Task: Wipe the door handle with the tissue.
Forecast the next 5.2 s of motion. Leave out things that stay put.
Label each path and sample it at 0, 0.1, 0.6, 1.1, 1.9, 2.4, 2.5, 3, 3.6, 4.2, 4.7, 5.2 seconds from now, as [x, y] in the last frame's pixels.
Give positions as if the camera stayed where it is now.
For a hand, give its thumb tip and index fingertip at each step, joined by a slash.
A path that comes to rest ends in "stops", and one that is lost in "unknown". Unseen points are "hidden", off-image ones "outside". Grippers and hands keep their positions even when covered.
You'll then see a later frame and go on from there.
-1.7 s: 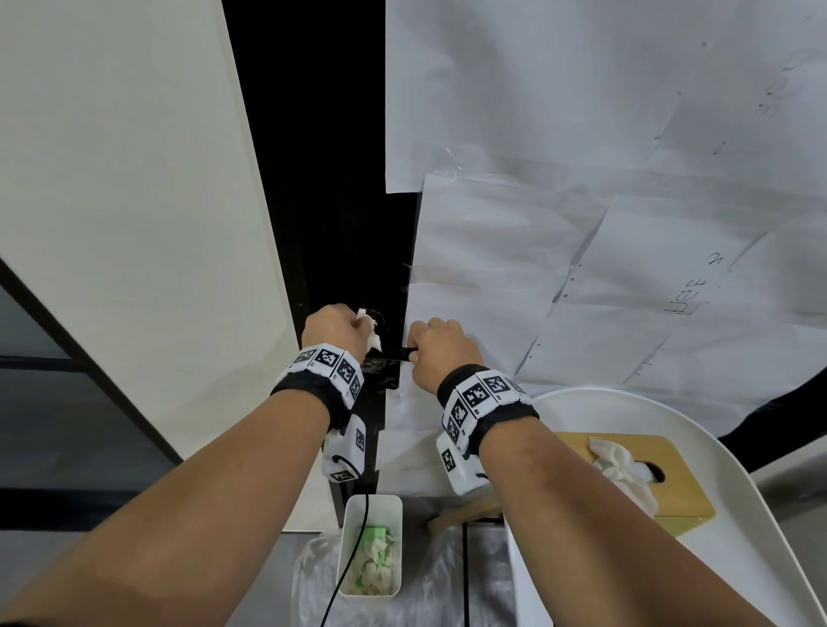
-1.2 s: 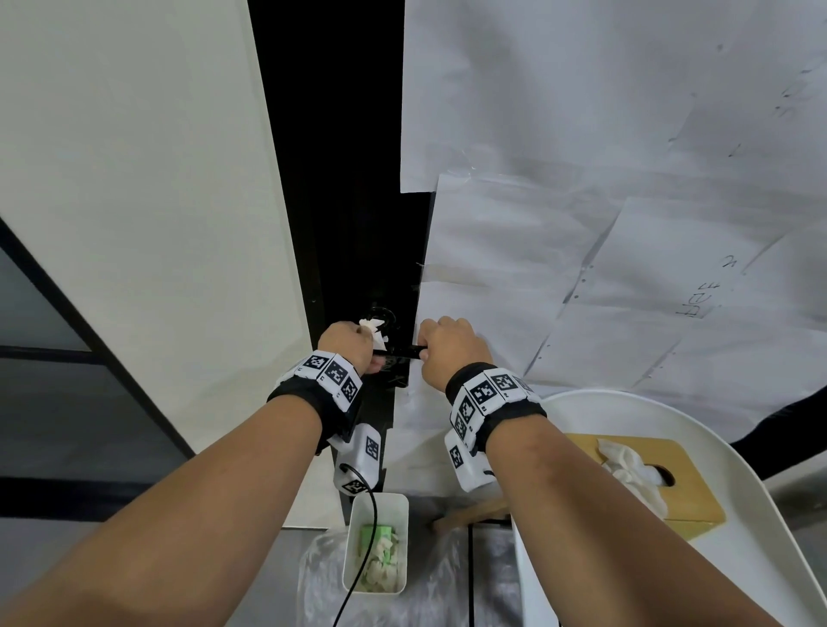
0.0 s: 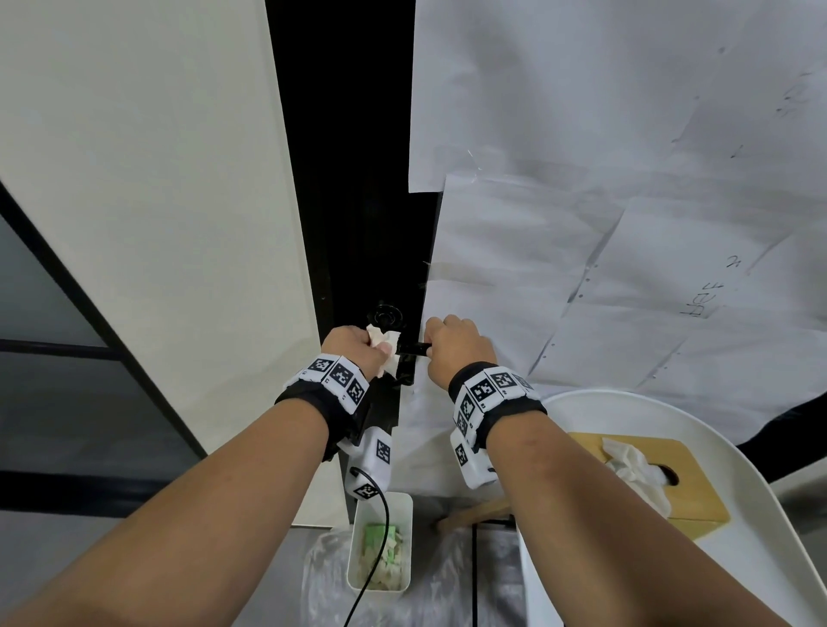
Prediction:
crumpled white tissue: [385, 348] [387, 348] [375, 372] [387, 331] [394, 325] [383, 325] [382, 327] [385, 345] [381, 350] [385, 334] [388, 338] [387, 343]
left hand: [385, 343]/[373, 358] [388, 347]/[378, 357] [382, 362]/[374, 373] [367, 320]/[374, 318] [388, 308]/[382, 319] [377, 314]/[379, 336] [373, 316]/[379, 337] [389, 336]/[380, 359] [383, 344]/[375, 365] [377, 326]/[383, 329] [374, 337]/[388, 327] [384, 339]/[384, 326]
right hand: [438, 348]/[431, 336] [438, 350]/[431, 336] [439, 348]/[431, 337] [438, 349]/[431, 336] [436, 349]/[431, 337] [437, 351]/[430, 338] [437, 351]/[430, 338] [438, 351]/[430, 337] [439, 348]/[431, 336] [437, 348]/[431, 338] [398, 326]/[402, 327] [396, 332]/[395, 332]

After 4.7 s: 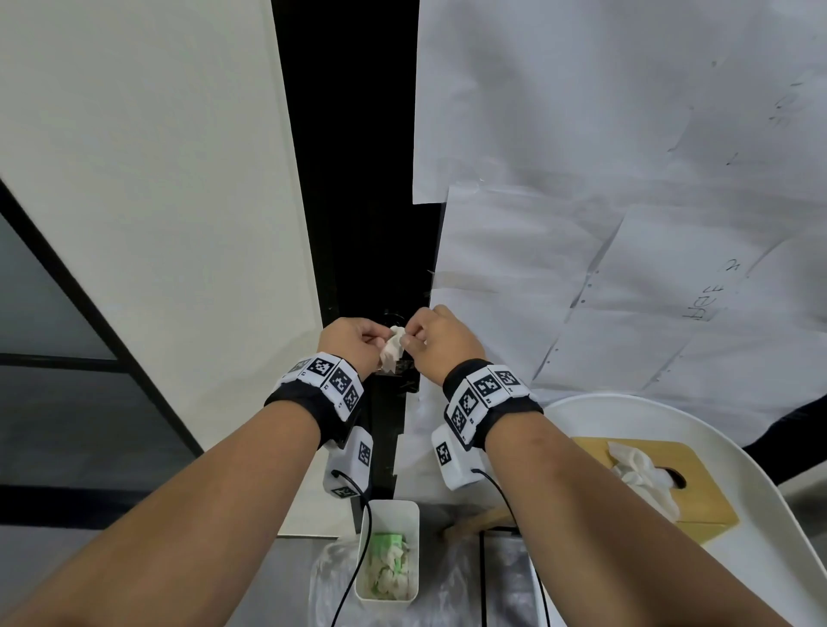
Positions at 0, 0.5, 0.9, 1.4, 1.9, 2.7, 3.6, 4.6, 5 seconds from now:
crumpled white tissue: [394, 346] [393, 352] [394, 356] [423, 358] [412, 354] hidden [467, 362] [407, 373] [449, 344]
right hand: [403, 334]/[408, 336] [402, 340]/[401, 341] [404, 352]/[391, 338] [434, 360]/[425, 346] [428, 358]/[422, 355] [476, 363]/[461, 358] [478, 359]/[474, 373] [418, 367]/[415, 383] [451, 350]/[450, 339]

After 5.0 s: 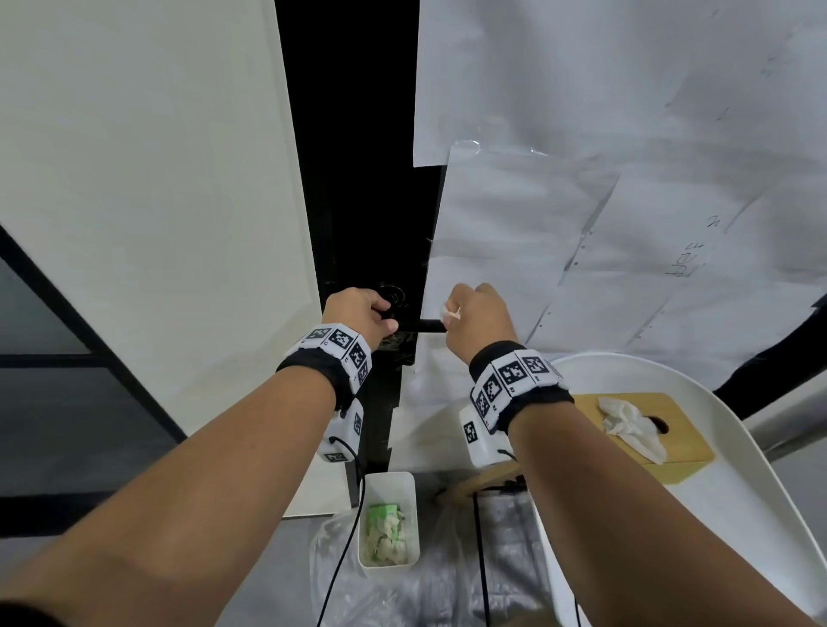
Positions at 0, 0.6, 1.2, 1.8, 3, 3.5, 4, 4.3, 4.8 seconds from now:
crumpled white tissue: [451, 313] [424, 320] [445, 315] [390, 319] [391, 305] [392, 307] [397, 310] [396, 300] [394, 318]
left hand: [395, 319]/[388, 306] [392, 321]/[387, 304] [434, 316]/[437, 302] [393, 328]/[392, 315] [388, 306]/[390, 313] [381, 300]/[388, 295] [395, 305]/[394, 312] [394, 295]/[395, 303] [395, 307]/[391, 319]
right hand: [454, 319]/[452, 308] [441, 335]/[432, 320] [464, 324]/[452, 304] [461, 328]/[455, 322] [455, 332]/[450, 321] [457, 330]/[449, 320] stops

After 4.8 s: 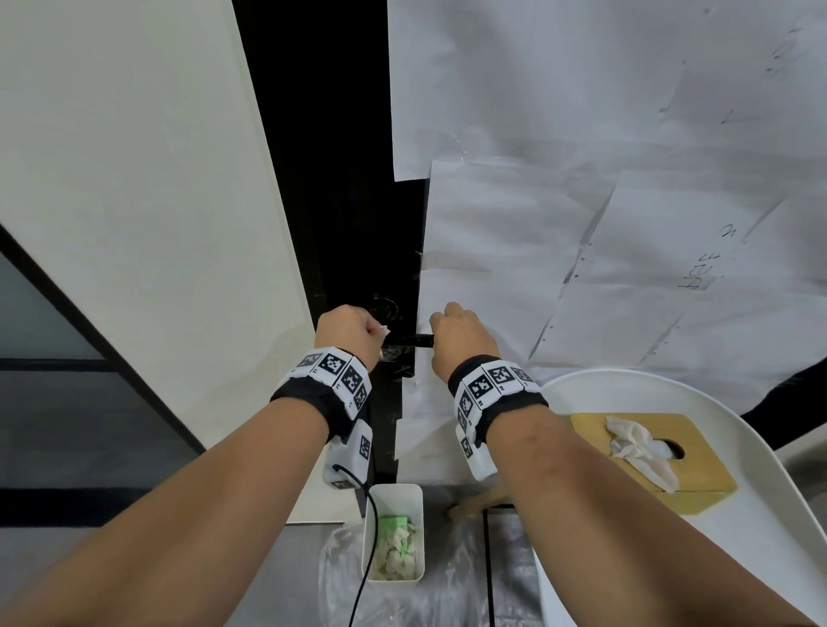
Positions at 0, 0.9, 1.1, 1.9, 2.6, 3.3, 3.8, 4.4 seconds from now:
crumpled white tissue: [384, 331] [392, 327] [396, 333] [413, 330] [449, 341] [459, 338] [455, 344] [403, 330]
left hand: [384, 320]/[381, 332] [378, 328]/[395, 316] [381, 333]/[394, 325] [380, 333]/[380, 320] stops
right hand: [452, 343]/[440, 332] [448, 341]/[443, 336] [444, 342]/[442, 336] [428, 344]/[416, 326] [462, 343]/[458, 342] [459, 338]/[469, 342] [449, 342]/[456, 348] [420, 348]/[412, 342]

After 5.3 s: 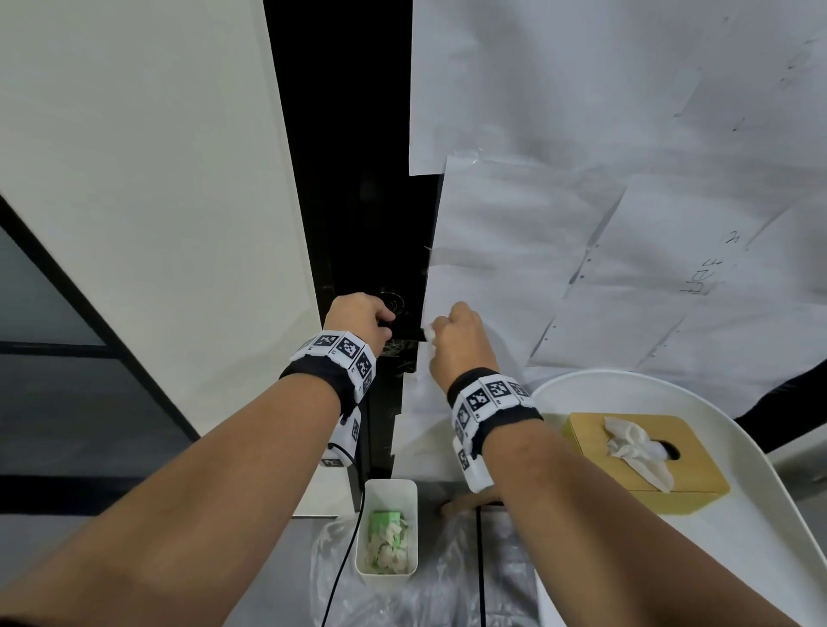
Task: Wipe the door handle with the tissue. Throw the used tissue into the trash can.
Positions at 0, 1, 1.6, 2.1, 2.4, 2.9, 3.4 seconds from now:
crumpled white tissue: [429, 334] [415, 328] [417, 332] [420, 373] [415, 405] [401, 476] [394, 508]
left hand: [385, 328]/[391, 317] [413, 328]/[413, 303] [400, 320]/[409, 319] [407, 363]/[408, 366] [397, 400]/[404, 397] [381, 473]/[393, 471] [378, 503]/[387, 502]
right hand: [450, 347]/[439, 334] [428, 342]/[419, 330] [437, 344]/[424, 334] [440, 383]/[424, 371] [429, 415]/[417, 401] [416, 478]/[405, 470] [409, 509]/[400, 505]

